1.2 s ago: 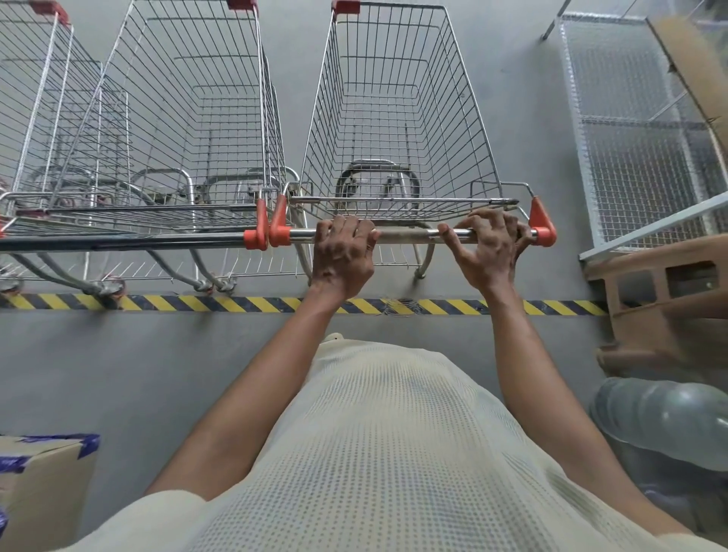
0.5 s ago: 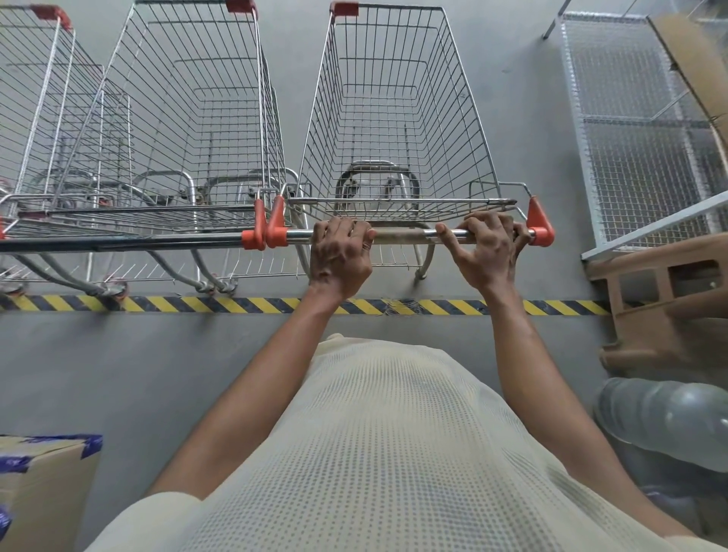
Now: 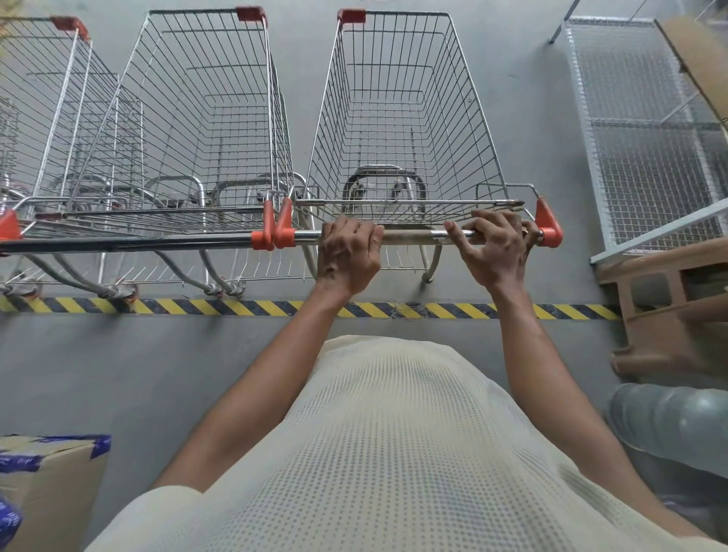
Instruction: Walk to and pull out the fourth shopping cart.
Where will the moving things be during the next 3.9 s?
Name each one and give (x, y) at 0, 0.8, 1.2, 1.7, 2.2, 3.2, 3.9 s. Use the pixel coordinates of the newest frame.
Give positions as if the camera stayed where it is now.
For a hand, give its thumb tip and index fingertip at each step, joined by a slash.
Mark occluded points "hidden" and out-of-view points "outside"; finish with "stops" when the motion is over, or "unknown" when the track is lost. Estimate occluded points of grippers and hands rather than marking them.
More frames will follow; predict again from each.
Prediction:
left hand: (375, 227)/(368, 234) (409, 213)/(400, 204) (420, 229)/(408, 235) (409, 235)/(385, 240) (409, 235)/(384, 242) (303, 204)/(291, 219) (398, 245)/(388, 232)
right hand: (451, 222)/(463, 234) (447, 231)/(462, 227) (459, 248)/(479, 226) (455, 251)/(471, 226) (454, 250)/(469, 228) (417, 250)/(436, 232) (419, 250)/(443, 221)

